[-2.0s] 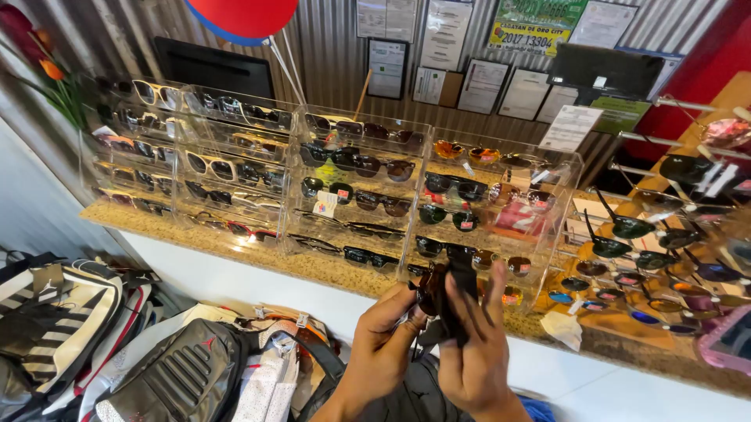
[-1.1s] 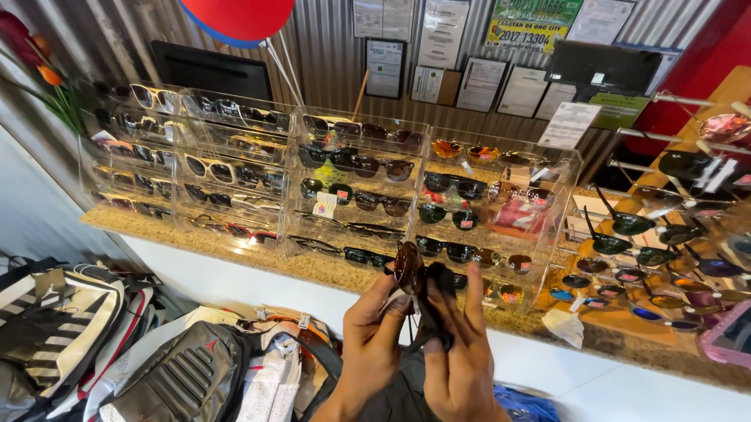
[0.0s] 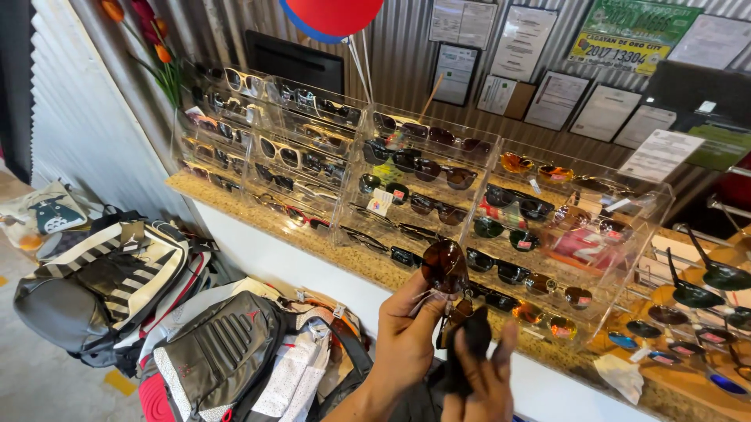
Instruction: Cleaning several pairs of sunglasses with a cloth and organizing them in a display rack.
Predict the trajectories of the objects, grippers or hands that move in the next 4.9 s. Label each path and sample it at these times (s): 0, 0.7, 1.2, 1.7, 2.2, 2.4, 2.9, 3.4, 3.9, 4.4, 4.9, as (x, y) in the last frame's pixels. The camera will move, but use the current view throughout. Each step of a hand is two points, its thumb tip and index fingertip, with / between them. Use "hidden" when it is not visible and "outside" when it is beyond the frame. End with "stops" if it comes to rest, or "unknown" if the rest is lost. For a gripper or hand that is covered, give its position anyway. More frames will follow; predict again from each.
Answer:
brown aviator sunglasses: (448, 293) (488, 289) (487, 288) (508, 328) (522, 332) (502, 341) (506, 323) (477, 306) (485, 329) (474, 317) (458, 311)
black cleaning cloth: (467, 348) (508, 361) (497, 366) (536, 354) (553, 323) (528, 335) (563, 316) (514, 357) (511, 391) (520, 375) (486, 397)
left hand: (445, 300)/(449, 263) (487, 298)/(496, 270) (488, 293)/(501, 280) (511, 339)/(524, 307) (501, 349)/(528, 315) (490, 345)/(515, 315) (489, 329)/(497, 304) (467, 304)/(478, 295) (488, 322)/(503, 311) (469, 315)/(481, 298) (453, 306)/(464, 290)
right hand: (452, 386)/(456, 338) (489, 398)/(490, 350) (491, 407)/(488, 360) (539, 396)/(541, 370) (548, 354)/(531, 307) (530, 379)/(515, 329) (573, 326)/(549, 333) (537, 356)/(490, 336) (525, 383)/(509, 384) (537, 388)/(523, 369) (500, 406)/(484, 392)

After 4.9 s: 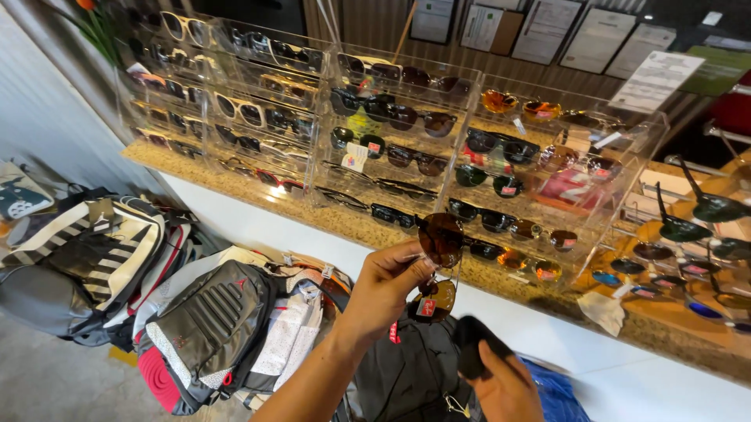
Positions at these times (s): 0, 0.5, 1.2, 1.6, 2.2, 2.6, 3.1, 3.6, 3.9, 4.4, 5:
brown aviator sunglasses: (438, 270) (443, 276) (447, 284) (446, 286) (456, 292) (458, 282) (461, 287) (458, 290) (464, 305) (463, 305) (465, 297)
black cleaning cloth: (475, 345) (467, 320) (475, 325) (469, 328) (465, 322) (481, 309) (493, 310) (511, 295) (511, 291) (500, 300) (493, 291)
left hand: (432, 265)/(444, 246) (440, 272)/(453, 254) (437, 281)/(451, 265) (444, 283)/(460, 267) (443, 287)/(461, 273) (447, 277)/(464, 264) (453, 284)/(476, 269) (453, 286)/(469, 273) (460, 299)/(474, 296) (444, 304)/(474, 293) (446, 295)/(462, 286)
right hand: (488, 351)/(474, 339) (490, 312)/(489, 365) (493, 315)/(476, 339) (484, 320)/(501, 375) (483, 317)/(492, 362) (503, 285)/(488, 335) (521, 287)/(535, 354) (549, 283)/(532, 337) (541, 270)/(557, 340) (522, 281)/(492, 324) (520, 278)/(518, 330)

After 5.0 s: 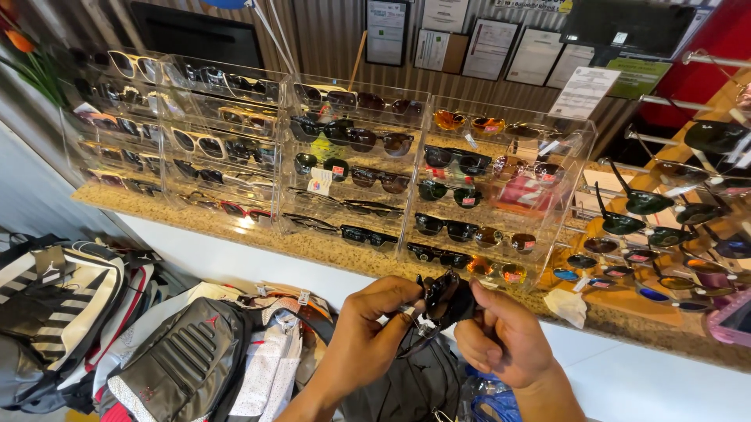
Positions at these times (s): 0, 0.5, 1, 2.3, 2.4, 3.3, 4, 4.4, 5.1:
brown aviator sunglasses: (432, 311) (426, 313) (430, 324) (423, 315) (420, 311) (404, 296) (395, 277) (430, 298) (467, 274)
black cleaning cloth: (458, 302) (460, 299) (465, 256) (466, 240) (473, 233) (447, 277) (478, 326) (513, 352) (540, 335)
left hand: (413, 311)/(427, 300) (412, 312)/(433, 296) (406, 326)/(428, 319) (417, 309)/(428, 299) (416, 307)/(427, 295) (402, 294)/(411, 287) (391, 279)/(399, 255) (426, 296)/(435, 278) (440, 305)/(431, 249)
right hand: (481, 287)/(484, 337) (481, 280)/(496, 340) (492, 260)/(458, 234) (518, 216)/(469, 206) (511, 247)/(510, 286) (434, 317)/(434, 304) (493, 300)/(482, 288) (469, 308)/(459, 294) (483, 287)/(473, 287)

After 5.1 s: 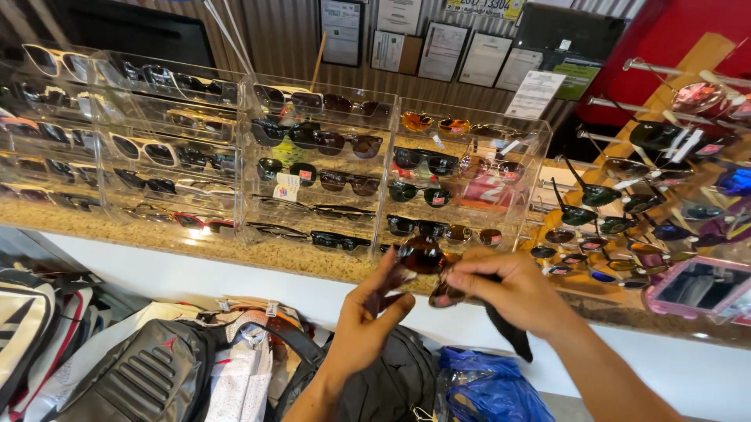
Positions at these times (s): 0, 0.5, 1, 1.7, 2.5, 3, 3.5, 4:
brown aviator sunglasses: (434, 272) (480, 193) (484, 189) (479, 201) (480, 199) (482, 199) (480, 198) (474, 196)
black cleaning cloth: (507, 325) (558, 238) (539, 234) (525, 230) (520, 230) (519, 231) (509, 231) (512, 218)
left hand: (410, 305)/(398, 251) (359, 331)/(358, 298) (341, 349)/(336, 321) (335, 353)/(330, 323) (332, 355)/(328, 326) stops
right hand: (451, 284)/(441, 285) (500, 194)/(502, 189) (503, 189)/(501, 186) (490, 199)/(487, 197) (492, 197)/(489, 196) (496, 195)/(490, 194) (484, 187)/(481, 184) (501, 156)/(502, 141)

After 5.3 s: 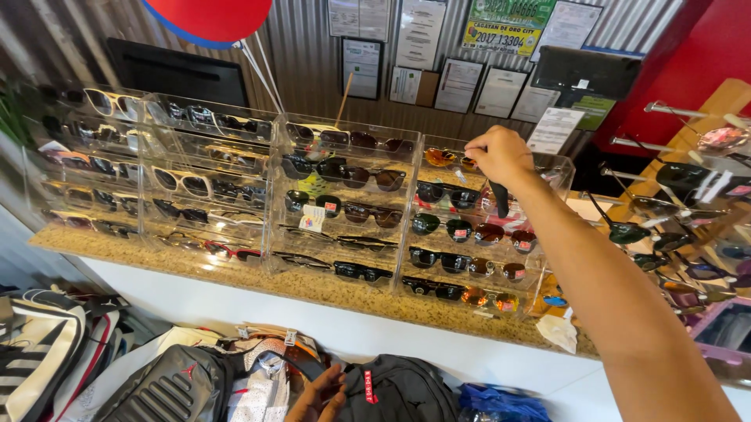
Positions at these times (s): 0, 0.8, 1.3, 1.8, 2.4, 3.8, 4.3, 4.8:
black cleaning cloth: (500, 196) (500, 193) (396, 398) (409, 421) outside (486, 304) (476, 321) (480, 321)
black thick-framed sunglasses: (438, 260) (438, 260) (438, 260) (438, 260) (438, 260) (438, 260) (448, 272) (451, 271)
left hand: (342, 399)/(335, 371) (332, 411)/(326, 383) (385, 421)/(388, 406) outside outside outside outside outside
right hand: (472, 152)/(469, 151) (470, 139)/(478, 134) (385, 406)/(380, 380) (425, 421)/(431, 397) (445, 421)/(442, 421) (476, 293)/(478, 284) (456, 277)/(454, 270) (457, 278)/(457, 276)

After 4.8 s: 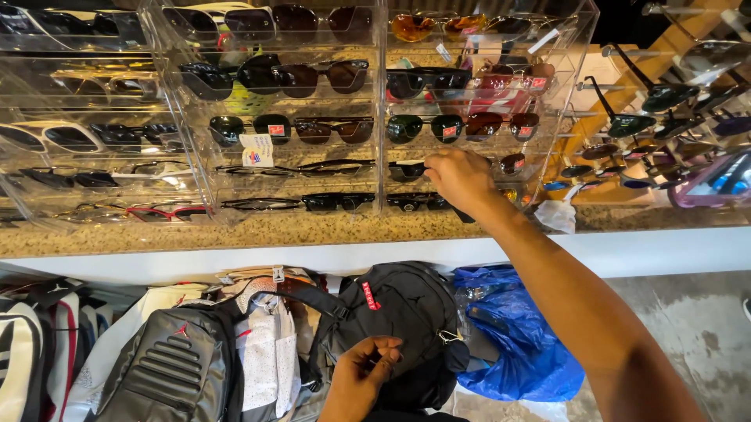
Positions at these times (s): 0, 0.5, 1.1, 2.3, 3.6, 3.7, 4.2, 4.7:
black cleaning cloth: (464, 213) (461, 205) (452, 248) (500, 301) (463, 251) (428, 252) (415, 259) (418, 259)
black thick-framed sunglasses: (425, 170) (411, 159) (403, 233) (367, 270) (365, 254) (363, 260) (337, 270) (361, 282)
left hand: (395, 359)/(400, 346) (388, 351)/(392, 343) (396, 274)/(390, 241) (377, 273)/(376, 257) (378, 275)/(380, 252) (376, 280)/(382, 254) (375, 283)/(379, 257) (382, 283)/(385, 259)
right hand: (431, 171)/(431, 168) (441, 162)/(442, 158) (433, 232)/(425, 228) (510, 301)/(495, 297) (444, 287)/(437, 284) (410, 288)/(421, 259) (397, 292)/(407, 249) (404, 286)/(418, 264)

